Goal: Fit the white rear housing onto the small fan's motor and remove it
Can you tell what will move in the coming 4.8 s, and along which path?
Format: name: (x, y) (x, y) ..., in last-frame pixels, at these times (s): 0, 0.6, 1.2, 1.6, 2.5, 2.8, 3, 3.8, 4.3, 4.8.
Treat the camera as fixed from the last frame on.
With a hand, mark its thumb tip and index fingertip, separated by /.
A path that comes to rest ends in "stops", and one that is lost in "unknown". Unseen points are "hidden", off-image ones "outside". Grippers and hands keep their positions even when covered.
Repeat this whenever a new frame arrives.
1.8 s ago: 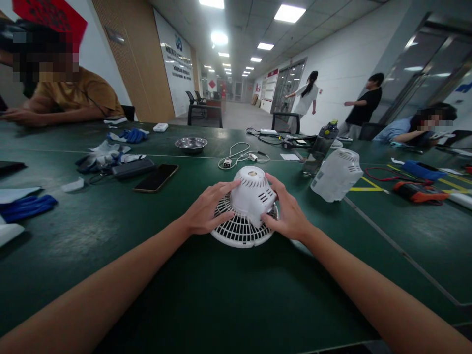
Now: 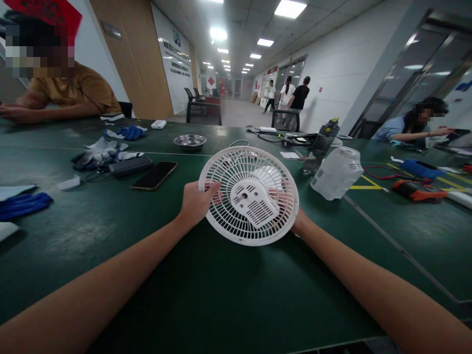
white fan grille with motor: (249, 196) (237, 191) (237, 192) (238, 192) (236, 192) (236, 192) (237, 192) (234, 190) (240, 188) (233, 210)
white vented rear housing: hidden hidden hidden hidden (352, 156) (353, 153) (355, 146) (277, 180) stops
stack of nested white housings: (337, 173) (337, 173) (344, 157) (308, 167) (339, 169) (334, 172) stops
left hand: (220, 182)/(219, 190) (214, 183)/(213, 187) (215, 183)/(213, 186) (216, 182)/(214, 186) (214, 183)/(213, 185) (214, 183)/(213, 186) (214, 183)/(213, 186) (214, 183)/(211, 179) (212, 176)/(213, 176) (211, 178)/(216, 188)

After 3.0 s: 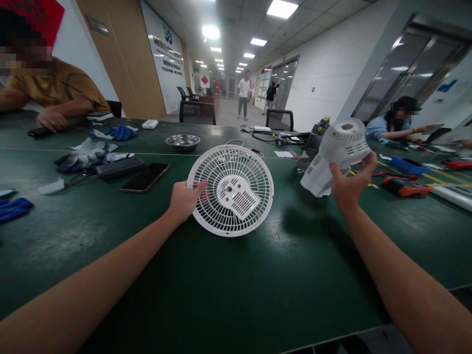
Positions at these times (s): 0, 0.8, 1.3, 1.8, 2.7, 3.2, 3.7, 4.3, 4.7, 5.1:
white fan grille with motor: (231, 192) (228, 190) (233, 188) (226, 211) (227, 216) (226, 220) (227, 227) (227, 228) (227, 227) (233, 223)
white vented rear housing: (345, 144) (270, 179) (268, 176) (268, 176) (268, 177) (238, 190) (242, 195) (242, 196) (242, 196) (237, 197)
left hand: (207, 184)/(206, 186) (207, 183)/(204, 179) (204, 176)/(206, 176) (203, 178)/(209, 189) (211, 187)/(215, 191) (211, 186)/(215, 187) (230, 218)/(229, 192) (232, 219)/(231, 193) (228, 213)/(231, 193) (230, 226)/(227, 168)
right hand: (328, 165)/(362, 149) (272, 185)/(277, 175) (258, 187)/(247, 189) (250, 214)/(256, 186) (280, 175)/(274, 178) (247, 212)/(254, 174) (247, 218)/(252, 173) (247, 219)/(251, 170) (247, 223)/(253, 170) (248, 226)/(247, 178)

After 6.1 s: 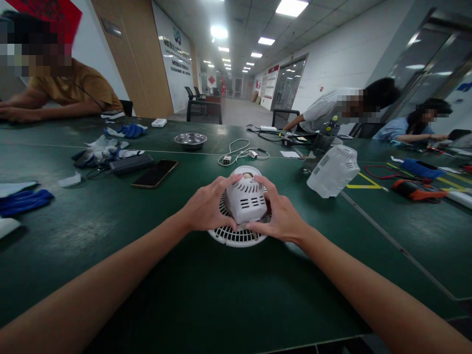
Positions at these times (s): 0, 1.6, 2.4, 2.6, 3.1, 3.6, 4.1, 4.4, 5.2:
white fan grille with motor: (239, 219) (241, 195) (235, 191) stops
white vented rear housing: (246, 198) (267, 184) (291, 181) (291, 181) hidden hidden hidden hidden hidden
white vented rear housing: hidden hidden hidden hidden hidden hidden (353, 154) (353, 152) (279, 178)
stack of nested white housings: (333, 171) (333, 171) (334, 170) (331, 167) (308, 161) (337, 162) (340, 167) (332, 171) (332, 171)
left hand: (239, 226)/(238, 176) (215, 176)/(214, 186) stops
right hand: (246, 226)/(252, 177) (274, 183)/(276, 175) (327, 177)/(358, 163) (319, 179)/(350, 169) (299, 168)/(327, 157) (324, 169)/(354, 160) (338, 167)/(360, 160) (337, 167)/(360, 157) (272, 191)/(285, 178)

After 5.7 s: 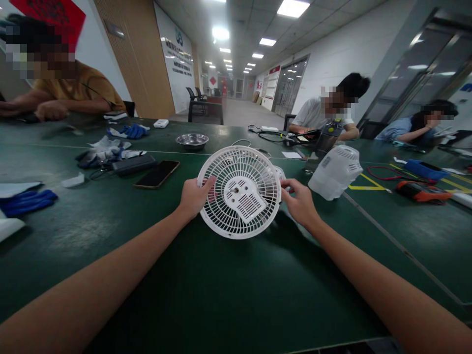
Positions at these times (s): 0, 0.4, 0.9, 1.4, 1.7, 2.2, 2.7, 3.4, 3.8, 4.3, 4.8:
white fan grille with motor: (240, 193) (238, 191) (242, 202) (234, 215) (234, 215) (234, 216) (235, 222) (234, 232) (233, 230) (234, 231) (235, 223)
white vented rear housing: (277, 181) (278, 181) (278, 181) (278, 181) (274, 181) (264, 176) (253, 192) (247, 198) stops
left hand: (215, 178)/(216, 184) (211, 174)/(211, 186) (204, 169)/(222, 185) (220, 186)/(226, 188) (220, 186)/(225, 188) (220, 186)/(225, 189) (232, 199)/(239, 190) (236, 218)/(243, 193) (234, 218)/(241, 194) (238, 219)/(241, 194) (236, 218)/(234, 168)
right hand: (275, 188)/(273, 183) (261, 193)/(251, 191) (267, 202)/(278, 177) (264, 206)/(267, 181) (275, 195)/(284, 171) (282, 181)/(278, 171) (261, 211)/(265, 173) (252, 217)/(254, 175) (249, 216)/(252, 176) (251, 218)/(255, 178) (255, 221)/(256, 179)

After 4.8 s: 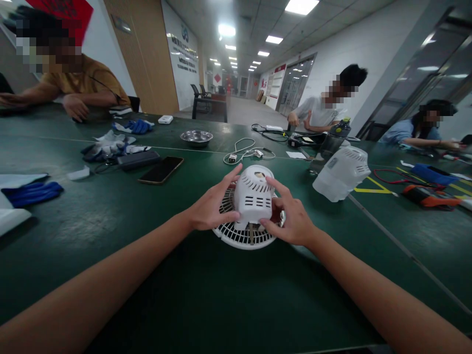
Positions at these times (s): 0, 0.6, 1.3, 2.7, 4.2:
white fan grille with motor: (244, 222) (250, 217) (250, 217) (257, 193) (251, 192)
white vented rear housing: (254, 194) (252, 196) (262, 189) (283, 183) hidden
stack of nested white housings: (341, 173) (341, 173) (341, 173) (341, 173) (321, 166)
left hand: (242, 217)/(241, 167) (244, 227)/(247, 172) (223, 180)/(227, 172) (230, 182)/(230, 188) (228, 182)/(227, 187)
right hand: (261, 221)/(264, 178) (264, 225)/(262, 180) (288, 199)/(281, 167) (290, 181)/(293, 174) (310, 174)/(329, 169)

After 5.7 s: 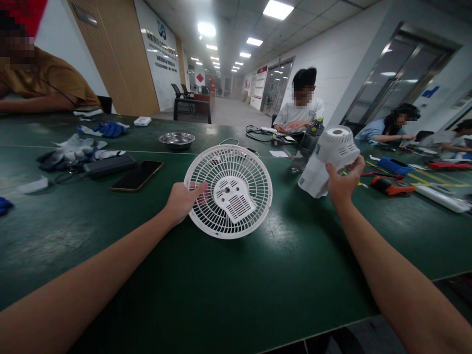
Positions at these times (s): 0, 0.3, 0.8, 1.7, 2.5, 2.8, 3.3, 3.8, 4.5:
white fan grille with motor: (229, 192) (229, 192) (230, 192) (230, 193) (234, 188) (228, 201) (220, 216) (221, 217) (220, 221)
white vented rear housing: (339, 148) (311, 148) (269, 183) (262, 177) (262, 177) (262, 177) (262, 177) (262, 182) (227, 191)
left hand: (208, 185)/(208, 189) (207, 185)/(207, 189) (207, 185)/(207, 188) (206, 182)/(206, 190) (191, 169)/(203, 180) (190, 169)/(207, 181) (207, 186)/(214, 188) (205, 186)/(211, 186) (206, 185)/(210, 181)
right hand: (328, 165)/(354, 154) (304, 168)/(327, 154) (266, 195)/(278, 184) unknown

